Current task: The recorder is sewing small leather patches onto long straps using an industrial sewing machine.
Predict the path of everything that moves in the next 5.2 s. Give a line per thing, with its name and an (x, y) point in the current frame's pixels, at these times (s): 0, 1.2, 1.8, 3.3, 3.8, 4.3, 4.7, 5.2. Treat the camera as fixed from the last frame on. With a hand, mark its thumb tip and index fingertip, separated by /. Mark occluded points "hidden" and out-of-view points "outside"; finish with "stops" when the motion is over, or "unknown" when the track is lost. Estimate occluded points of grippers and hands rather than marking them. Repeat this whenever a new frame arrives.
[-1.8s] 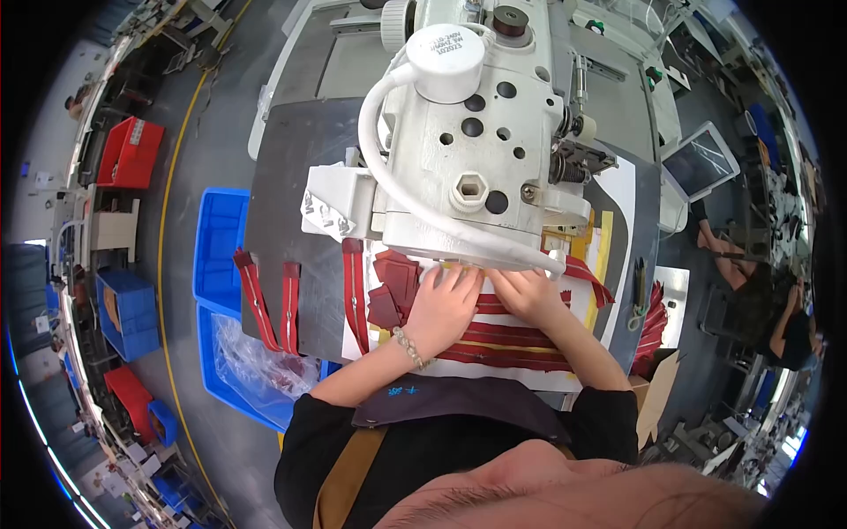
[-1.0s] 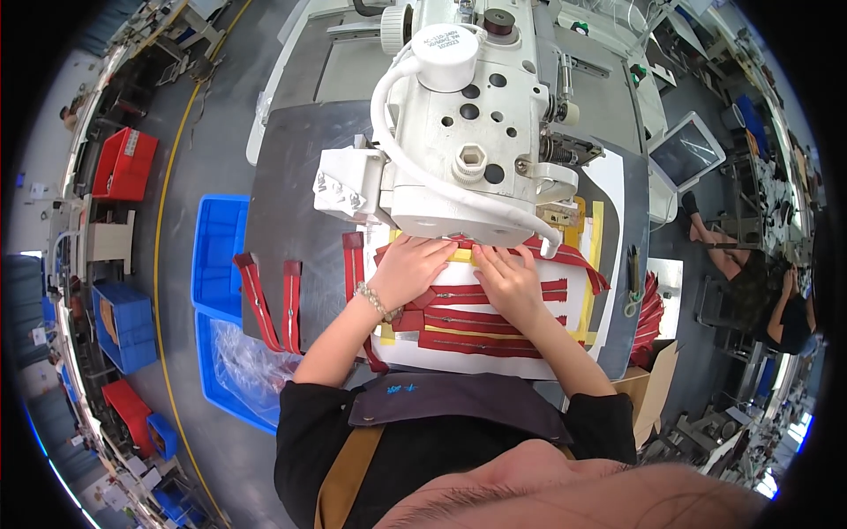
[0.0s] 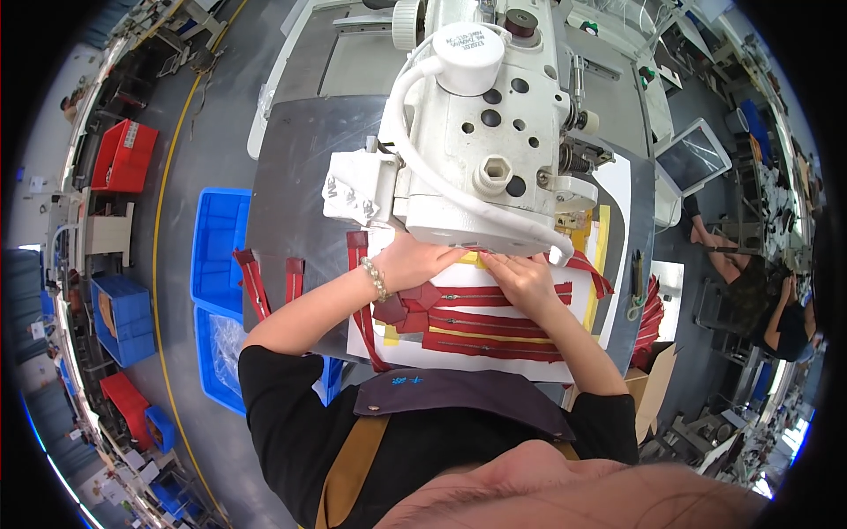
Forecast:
red zipper strap with leather end: (572, 259) (552, 252) stops
left hand: (441, 256)/(462, 249) (447, 261)/(469, 244) (448, 263)/(465, 242) (456, 269)/(458, 228) (457, 267)/(465, 233) (451, 255)/(463, 231) stops
right hand: (499, 269)/(486, 257) (482, 266)/(480, 243) stops

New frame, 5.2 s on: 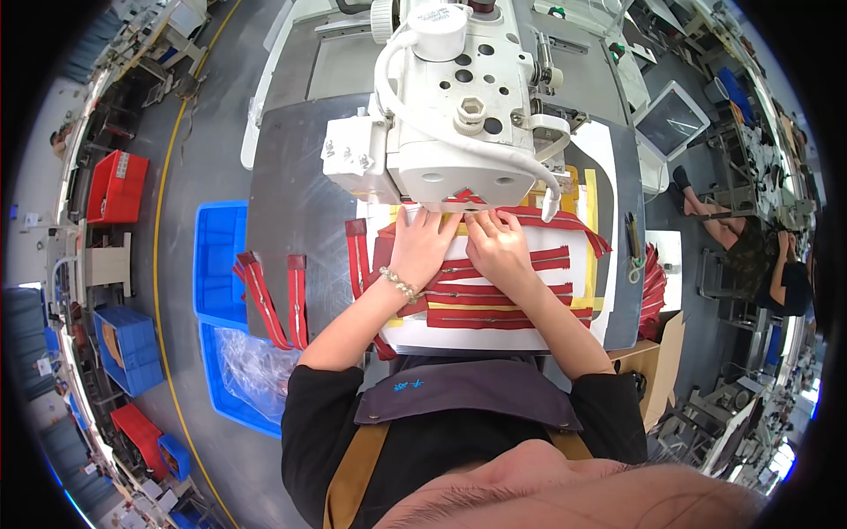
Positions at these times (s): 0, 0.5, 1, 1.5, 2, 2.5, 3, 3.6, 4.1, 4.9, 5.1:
red zipper strap with leather end: (540, 217) (541, 214) (546, 196) (548, 196) (548, 210) (542, 214) (541, 212) (540, 213) (543, 231) (553, 243) (562, 252)
left hand: (448, 233)/(456, 210) (439, 230)/(450, 205) (436, 217)/(421, 200) (444, 216)/(435, 197) (419, 214)/(405, 210) (376, 257)/(381, 230) (408, 305)/(412, 284) (394, 302)/(395, 288) (408, 282)/(406, 255) (442, 288)/(440, 247) (440, 289)/(440, 248)
right hand: (477, 236)/(472, 215) (473, 235)/(478, 220) (471, 220)/(479, 211) (474, 220)/(486, 214) (475, 237)/(481, 221) (479, 236)/(481, 222) (497, 184)/(509, 155) (492, 211)/(505, 195) (486, 212)/(493, 221) (506, 216)/(521, 229) (522, 232)/(535, 242)

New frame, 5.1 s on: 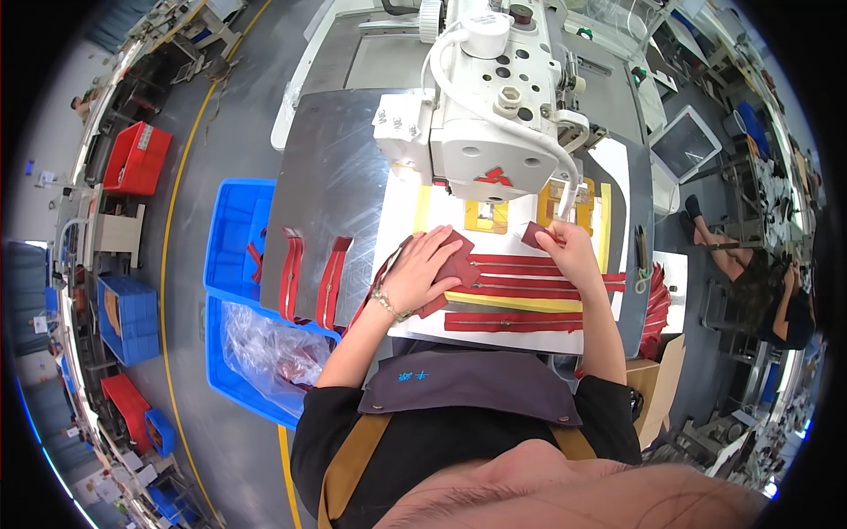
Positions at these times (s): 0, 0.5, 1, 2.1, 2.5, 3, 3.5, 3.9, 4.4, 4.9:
red zipper strap with leather end: (574, 258) (564, 255) (562, 254) (458, 303) (397, 317) (386, 311) (444, 293) (450, 291) stops
red zipper strap with leather end: (375, 282) (375, 282) (375, 282) (336, 308) (316, 314) (346, 305) stops
left hand: (455, 283)/(459, 243) (468, 275)/(467, 228) (488, 241)/(486, 211) (369, 251)/(383, 218) (346, 272)/(352, 255) (413, 247)/(443, 272) (459, 267)/(466, 252) (457, 271)/(465, 249) (454, 271)/(462, 239) (452, 273)/(462, 240)
right hand: (537, 235)/(549, 246) (551, 244)/(566, 254) (553, 242)/(566, 256) (469, 286)/(442, 245) (433, 307)/(409, 261) (430, 334)/(406, 282) (473, 296)/(464, 294) (490, 247)/(477, 253) (488, 236)/(475, 248) (477, 238)/(476, 249)

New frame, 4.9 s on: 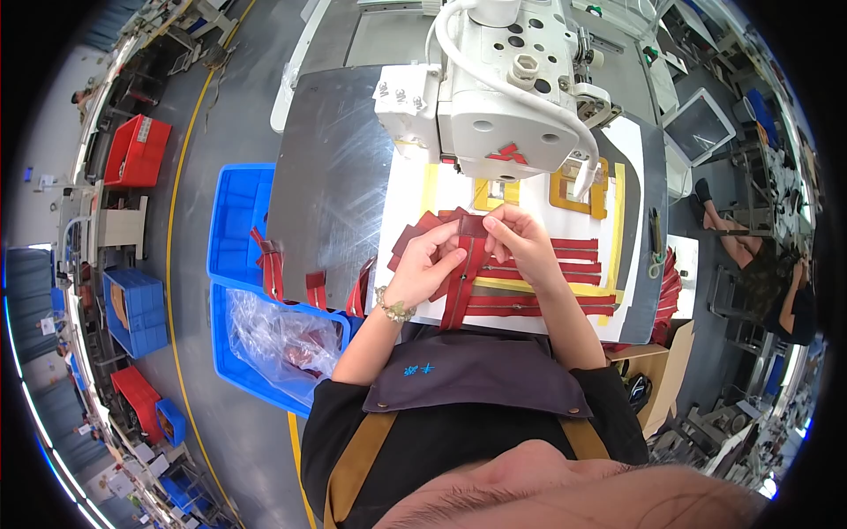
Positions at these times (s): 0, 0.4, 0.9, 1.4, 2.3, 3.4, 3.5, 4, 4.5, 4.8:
red zipper strap with leather end: (462, 278) (450, 274) (364, 273) (344, 257) (335, 215) stops
red zipper strap with leather end: (357, 292) (357, 292) (357, 292) (274, 297) hidden hidden hidden hidden hidden hidden
red zipper strap with leather end: (316, 290) (316, 290) (295, 303) (268, 279) hidden hidden hidden hidden hidden hidden
red zipper strap with leather end: (271, 270) (271, 270) (271, 270) (259, 272) (291, 193) stops
small dark red leather patch: hidden hidden (414, 284) (414, 284) (414, 284) (415, 285) (417, 282) (413, 268) (472, 307) (486, 289)
red zipper strap: (527, 305) (527, 305) (527, 305) (527, 305) (527, 305) (530, 308) (532, 306) (535, 294) (553, 298) (553, 298)
left hand: (461, 255)/(471, 221) (444, 288)/(460, 255) (326, 300)/(296, 284) (284, 280)/(265, 258) (256, 216)/(235, 179) (412, 302)/(426, 262) (410, 298)/(423, 268) (411, 279)/(417, 258) (458, 313)/(468, 318) (469, 295)/(480, 295)
right hand: (487, 219)/(486, 231) (482, 208)/(483, 223) (440, 219)/(434, 228) (428, 232)/(419, 235) (444, 292)/(441, 285) (492, 314)/(495, 286) (494, 313)/(498, 285) (494, 300)/(501, 267) (481, 288)/(475, 288) (494, 277)/(492, 277)

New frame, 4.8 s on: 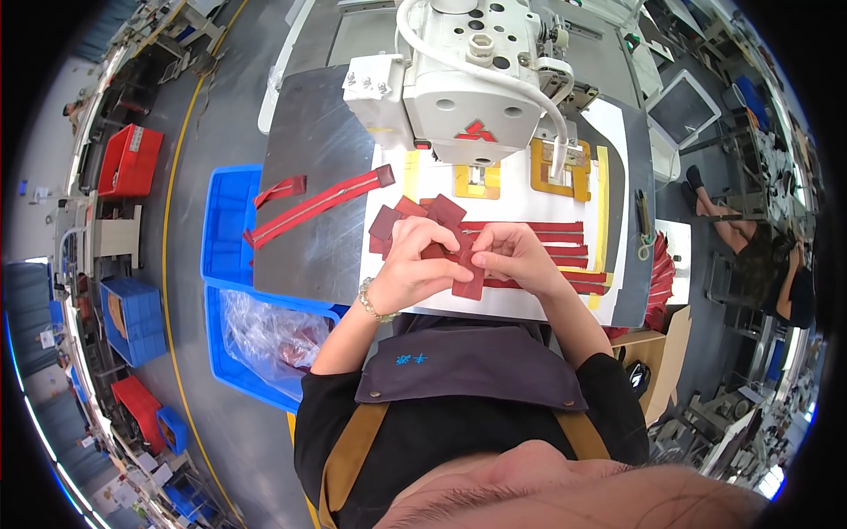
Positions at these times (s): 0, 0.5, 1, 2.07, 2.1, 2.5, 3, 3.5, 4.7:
small dark red leather patch: (467, 272) (472, 235) (476, 225) (465, 217) stops
left hand: (452, 281)/(463, 279) (473, 244)/(472, 236) (462, 241)/(467, 230) (461, 216)/(449, 223) (461, 216)/(449, 223) (455, 220)/(444, 224) (454, 218)/(440, 226) stops
right hand: (475, 260)/(474, 261) (478, 232)/(481, 229) (485, 222)/(483, 225) (470, 225)/(470, 218) stops

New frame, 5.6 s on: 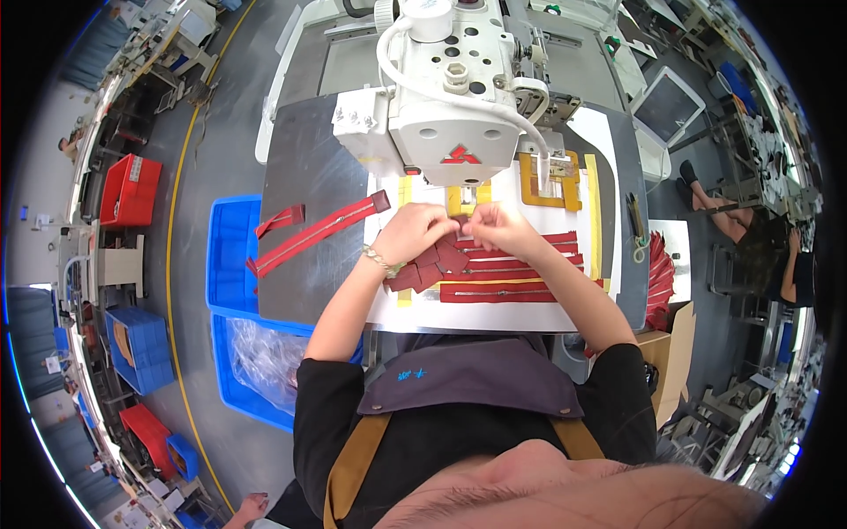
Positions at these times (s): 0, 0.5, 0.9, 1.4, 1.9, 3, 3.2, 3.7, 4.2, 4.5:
small dark red leather patch: (462, 226) (467, 196) stops
red zipper strap: (519, 292) (519, 292) (519, 292) (519, 292) (519, 292) (536, 307) (529, 271) (526, 190) (528, 190) (553, 185)
left hand: (456, 234)/(446, 235) (456, 225)/(461, 200) (461, 225)/(464, 198) (452, 224)/(461, 201) (444, 221)/(461, 201) (502, 304)/(504, 295) (498, 271)/(501, 259) (506, 268)/(505, 223) (510, 258)/(502, 212) (505, 256)/(501, 214)
right hand: (465, 229)/(472, 236) (469, 192)/(474, 203) (470, 194)/(476, 205) (493, 201)/(487, 194) (501, 216)/(478, 203) (519, 270)/(510, 259) (533, 264)/(528, 269) (543, 183)/(549, 194) (554, 173)/(563, 169) (499, 163)/(495, 153)

